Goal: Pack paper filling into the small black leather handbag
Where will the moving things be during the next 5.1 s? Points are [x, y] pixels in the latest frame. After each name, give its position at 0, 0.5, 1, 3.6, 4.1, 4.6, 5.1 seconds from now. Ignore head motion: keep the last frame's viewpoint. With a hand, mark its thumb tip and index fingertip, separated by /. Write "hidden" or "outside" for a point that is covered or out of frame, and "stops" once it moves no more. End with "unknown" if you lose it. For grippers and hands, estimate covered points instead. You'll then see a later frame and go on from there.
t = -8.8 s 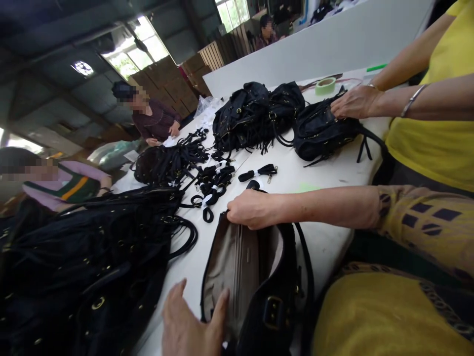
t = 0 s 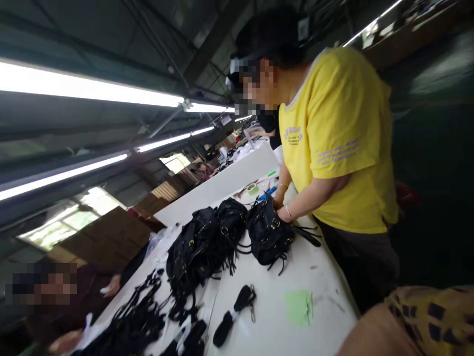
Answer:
bundled black strap with white tie: [234, 314] [234, 314] [234, 314] [234, 314] [236, 318] [255, 338] hidden
right hand: outside/[276, 332] outside outside outside [247, 311]/[247, 301] [260, 353]/[276, 355] unknown

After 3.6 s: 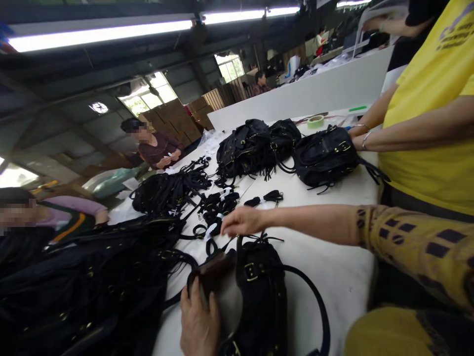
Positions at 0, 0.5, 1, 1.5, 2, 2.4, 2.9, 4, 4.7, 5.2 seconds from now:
small black leather handbag with beige lining: [244, 297] [238, 284] [230, 268] stops
bundled black strap with white tie: [263, 200] [262, 201] [290, 207] outside outside outside outside outside outside outside
right hand: [229, 237]/[225, 239] [272, 202]/[274, 197] [295, 212]/[299, 222] outside outside outside outside outside outside outside

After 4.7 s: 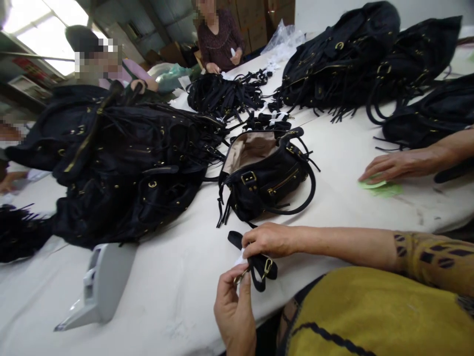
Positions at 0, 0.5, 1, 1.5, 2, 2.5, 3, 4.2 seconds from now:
bundled black strap with white tie: [252, 257] [255, 271] [248, 266] [245, 264] [246, 261] [251, 263] [258, 266] [275, 255]
left hand: [246, 273]/[243, 271] [258, 281]/[263, 275] [257, 288]/[260, 281] [262, 286]/[260, 281] [264, 281]/[263, 277] unknown
right hand: [257, 252]/[246, 258] [222, 270]/[223, 274] [180, 263]/[185, 264] [170, 278]/[177, 272] [154, 274]/[156, 275] unknown

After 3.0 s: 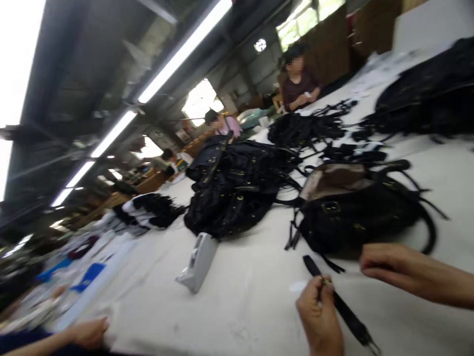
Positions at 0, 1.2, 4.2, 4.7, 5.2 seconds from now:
bundled black strap with white tie: [335, 301] [358, 300] hidden hidden [423, 275]
left hand: [324, 281]/[328, 280] [354, 294]/[347, 289] unknown
right hand: [356, 272]/[363, 281] [417, 271]/[397, 275] unknown

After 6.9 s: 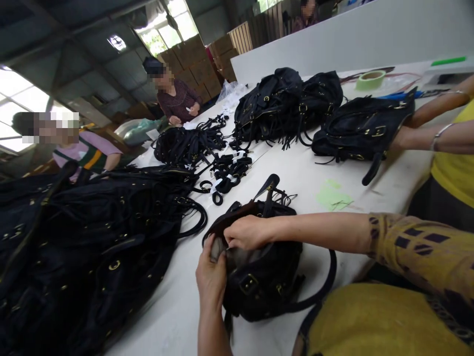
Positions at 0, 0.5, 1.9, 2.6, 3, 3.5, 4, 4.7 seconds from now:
small black leather handbag with beige lining: [256, 262] [264, 268] [258, 268] [257, 273] [257, 274] [260, 270] [258, 272] [261, 275]
bundled black strap with white tie: hidden hidden hidden hidden hidden hidden [235, 280] [253, 278]
left hand: [223, 250]/[213, 234] [221, 262]/[220, 254] [226, 279]/[226, 279] [227, 280]/[227, 281] [221, 279]/[227, 276] [225, 274]/[227, 274] [214, 285]/[218, 280] [228, 264]/[230, 266]
right hand: [229, 247]/[231, 245] [237, 259]/[238, 260] [233, 273]/[239, 270] [233, 275]/[236, 275] [231, 271]/[233, 272] [231, 271]/[231, 272] [230, 263]/[226, 266] [238, 265]/[236, 263]

